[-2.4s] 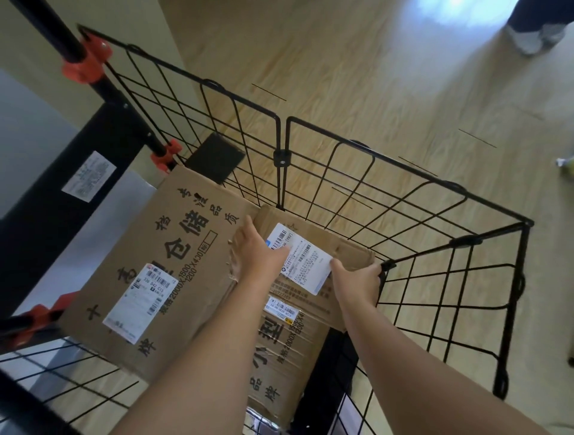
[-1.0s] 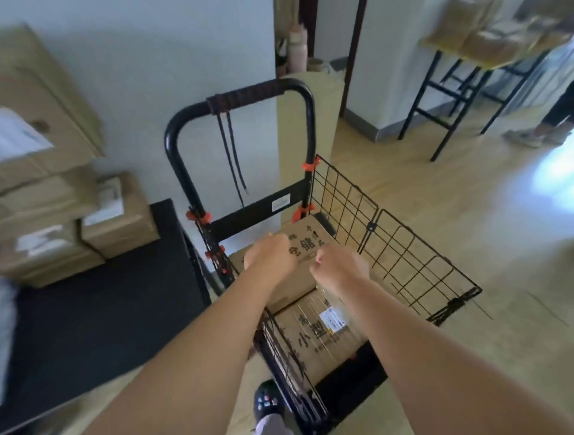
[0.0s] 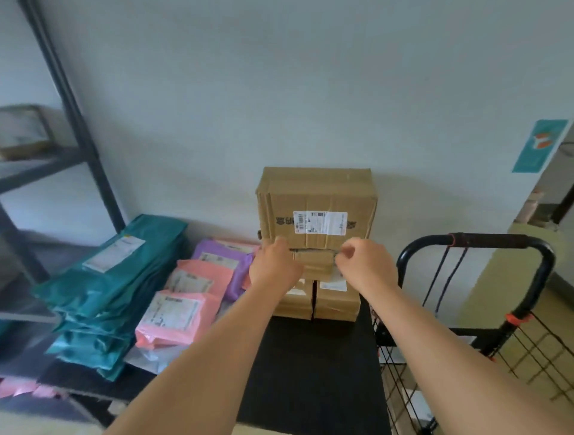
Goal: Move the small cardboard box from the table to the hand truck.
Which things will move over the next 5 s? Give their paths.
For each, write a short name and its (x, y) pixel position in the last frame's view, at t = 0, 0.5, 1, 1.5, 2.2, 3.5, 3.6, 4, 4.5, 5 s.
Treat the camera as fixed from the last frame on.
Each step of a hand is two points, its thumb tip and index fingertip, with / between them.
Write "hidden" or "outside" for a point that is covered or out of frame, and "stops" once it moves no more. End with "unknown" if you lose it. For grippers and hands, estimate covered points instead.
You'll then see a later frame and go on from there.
long cardboard box with black characters and red-marked label: (317, 208) (325, 214) (325, 217) (318, 211) (291, 206) (423, 299) (467, 308) outside outside outside
left hand: (290, 263)/(286, 243) (282, 203)/(264, 169) (281, 211)/(258, 195) (283, 214)/(266, 204) (248, 145)/(238, 152) (367, 204)/(338, 187) (410, 223)/(362, 204) outside/(502, 323) outside/(479, 409) outside
right hand: (339, 252)/(339, 248) (351, 209)/(381, 178) (341, 220)/(371, 206) (351, 214)/(366, 206) (367, 173)/(349, 188) (540, 351)/(517, 341) outside outside outside outside

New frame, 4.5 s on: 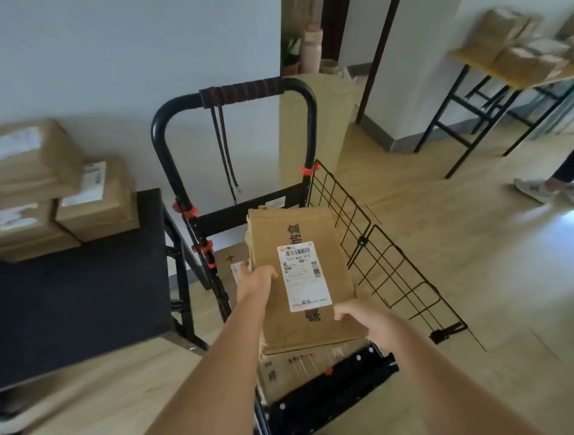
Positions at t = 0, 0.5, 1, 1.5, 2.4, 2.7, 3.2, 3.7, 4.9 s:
worn cardboard box with blue-striped label: (342, 305) (342, 305) (342, 305) (342, 305) (344, 310) (341, 313) (332, 315) (335, 315) (338, 313)
long cardboard box with black characters and red-marked label: (300, 278) (293, 325) (293, 342) (290, 340) (285, 336) (285, 336) (285, 336) (285, 343) (288, 348)
large cardboard box with Chinese lettering: (233, 269) (233, 269) (233, 269) (233, 269) (233, 269) (233, 269) (233, 269) (233, 269) (274, 250)
left hand: (272, 274)/(246, 261) (270, 319)/(251, 323) (276, 344)/(262, 346) (275, 333)/(262, 339) (308, 310)/(307, 307) (319, 306)/(321, 303) (317, 307)/(312, 308) (277, 326)/(241, 332) (242, 291)/(223, 301)
right hand: (336, 324)/(331, 296) (306, 327)/(318, 313) (306, 336)/(320, 317) (312, 330)/(314, 327) (326, 297)/(334, 286) (339, 310)/(350, 282) (334, 313)/(342, 286) (334, 315)/(345, 288) (309, 267)/(323, 254)

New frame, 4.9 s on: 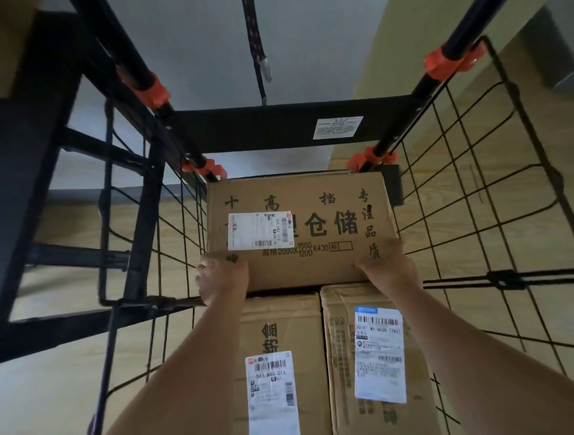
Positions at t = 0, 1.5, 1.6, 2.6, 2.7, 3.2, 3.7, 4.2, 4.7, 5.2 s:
worn cardboard box with blue-striped label: (378, 361) (378, 368) (379, 373) hidden hidden hidden hidden hidden hidden hidden
long cardboard box with black characters and red-marked label: (276, 377) (274, 390) (275, 391) (286, 369) stops
large cardboard box with Chinese lettering: (301, 231) (313, 235) stops
left hand: (236, 259)/(205, 262) (251, 352)/(207, 345) (246, 347)/(206, 329) outside unknown
right hand: (359, 260)/(389, 245) (364, 345)/(420, 310) (366, 328)/(413, 299) outside outside unknown

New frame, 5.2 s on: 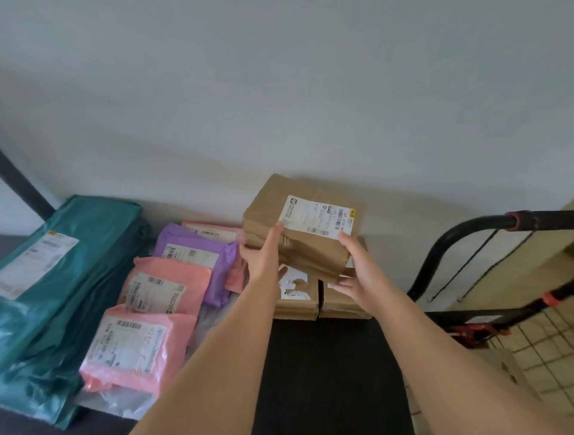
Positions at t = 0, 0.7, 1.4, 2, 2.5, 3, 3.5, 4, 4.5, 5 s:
small cardboard box with yellow-marked label: (303, 226) (393, 292) outside (573, 408) (515, 388) (513, 391) (515, 394) (526, 393) (528, 387) (528, 387)
left hand: (284, 224)/(252, 241) (376, 289)/(345, 282) outside/(528, 365) outside/(552, 393) (528, 394)/(503, 383) (524, 401)/(494, 381) (526, 407)/(498, 385) (536, 398)/(512, 390) (525, 409)/(502, 385) (426, 431)/(404, 408)
right hand: (335, 235)/(339, 245) (468, 326)/(464, 330) outside outside outside/(568, 404) outside/(561, 410) outside/(567, 407) outside (565, 406)/(565, 413) (479, 428)/(471, 427)

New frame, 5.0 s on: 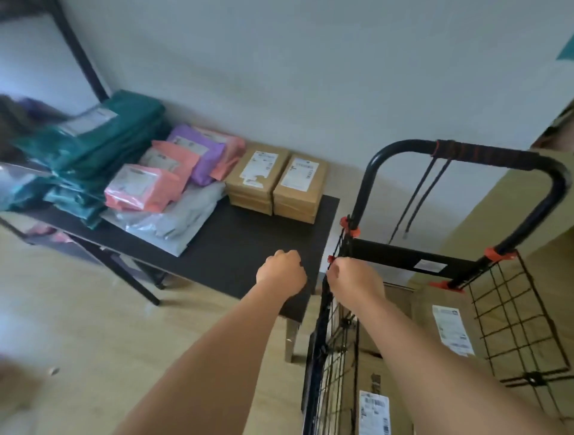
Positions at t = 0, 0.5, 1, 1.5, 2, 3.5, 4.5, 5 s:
small cardboard box with torn label: (257, 178) (257, 178) (257, 178) (258, 175) (260, 179) (235, 182) (408, 266) (431, 293)
left hand: (300, 264)/(296, 257) (187, 237)/(190, 231) (212, 196)/(211, 189) (239, 167)/(228, 162) (247, 168)/(240, 171) (207, 155)/(212, 163) (385, 249)/(377, 248) (417, 278)/(399, 275)
right hand: (333, 265)/(333, 271) (224, 244)/(232, 252) (247, 196)/(249, 203) (266, 165)/(273, 163) (269, 165)/(280, 161) (251, 160)/(262, 161) (434, 285)/(438, 284) (462, 304)/(458, 305)

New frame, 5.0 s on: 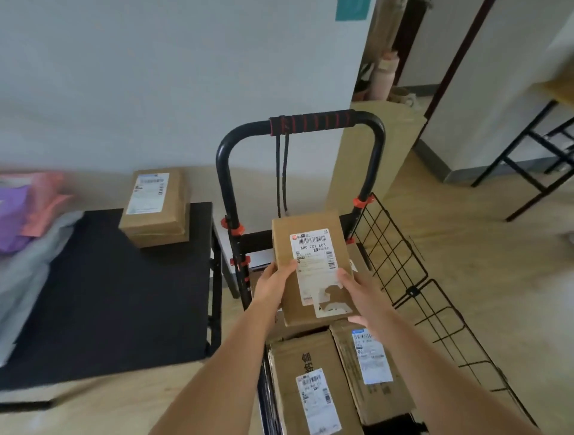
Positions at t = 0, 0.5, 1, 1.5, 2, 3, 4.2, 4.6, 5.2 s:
small cardboard box with yellow-marked label: (357, 265) (357, 265) (348, 279) (349, 280) (343, 280) (335, 272) stops
small cardboard box with torn label: (314, 267) (301, 282) (303, 292) (306, 290) (300, 292) (295, 288) hidden hidden hidden
small cardboard box with blue-marked label: (156, 206) (156, 206) (156, 206) (156, 206) (156, 206) (156, 206) (161, 204) (170, 209) (170, 228)
left hand: (295, 261)/(284, 262) (289, 284)/(281, 285) (293, 295)/(286, 293) (293, 293)/(289, 290) (284, 293)/(279, 291) (288, 291)/(284, 279) (126, 203)/(118, 193) (145, 197)/(131, 205) (141, 208)/(129, 224)
right hand: (336, 269)/(334, 271) (317, 286)/(319, 284) (331, 284)/(336, 273) (333, 292)/(343, 277) (337, 296)/(360, 273) (321, 283)/(324, 291) (171, 199)/(183, 199) (169, 203)/(187, 205) (167, 225)/(194, 229)

